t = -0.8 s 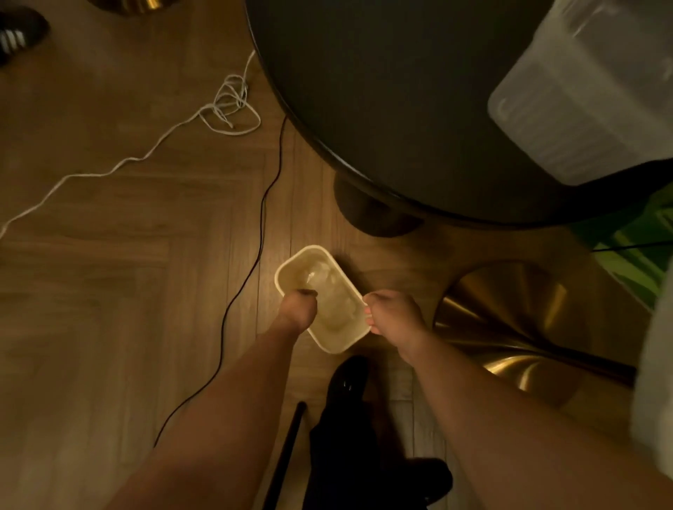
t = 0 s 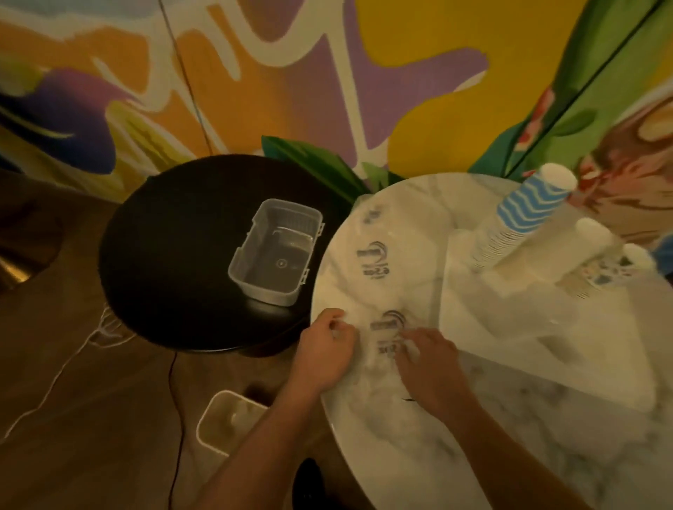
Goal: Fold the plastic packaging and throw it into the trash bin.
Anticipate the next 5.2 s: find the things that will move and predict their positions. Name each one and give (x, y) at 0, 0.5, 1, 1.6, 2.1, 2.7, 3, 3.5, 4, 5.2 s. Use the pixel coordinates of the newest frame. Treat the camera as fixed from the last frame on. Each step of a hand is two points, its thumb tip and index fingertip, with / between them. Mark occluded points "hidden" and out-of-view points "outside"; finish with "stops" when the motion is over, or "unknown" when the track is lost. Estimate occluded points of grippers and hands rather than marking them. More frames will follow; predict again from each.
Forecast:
clear printed plastic packaging: (383, 305) (395, 325) (498, 428) outside outside outside outside outside outside outside
left hand: (348, 320)/(345, 309) (382, 341)/(381, 334) (515, 402)/(477, 313) (607, 311)/outside outside/(670, 182) outside outside outside outside outside
right hand: (398, 354)/(397, 341) (449, 362)/(439, 352) (527, 345)/(513, 311) outside outside outside outside outside outside outside

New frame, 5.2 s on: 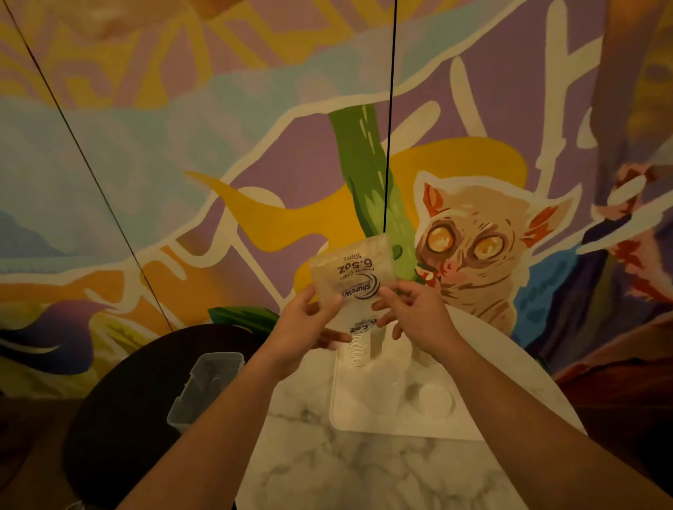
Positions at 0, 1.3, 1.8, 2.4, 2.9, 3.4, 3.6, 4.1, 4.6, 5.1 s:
clear printed plastic packaging: (354, 284) (362, 312) (348, 310) (350, 327) (357, 311) (358, 316) (355, 320) (349, 325) (281, 368) outside
left hand: (344, 298)/(339, 283) (340, 286)/(339, 291) (317, 289)/(331, 295) (339, 322)/(339, 311) (349, 308)/(357, 312) (343, 302)/(344, 307) (341, 308)/(346, 314) (346, 332)/(328, 294) (269, 367)/(283, 371) outside
right hand: (382, 289)/(375, 292) (375, 297)/(367, 289) (363, 316)/(358, 302) (360, 318)/(369, 304) (376, 312)/(367, 318) (375, 309)/(369, 313) (370, 316)/(367, 297) (368, 317)/(362, 313) (282, 372)/(278, 364) outside

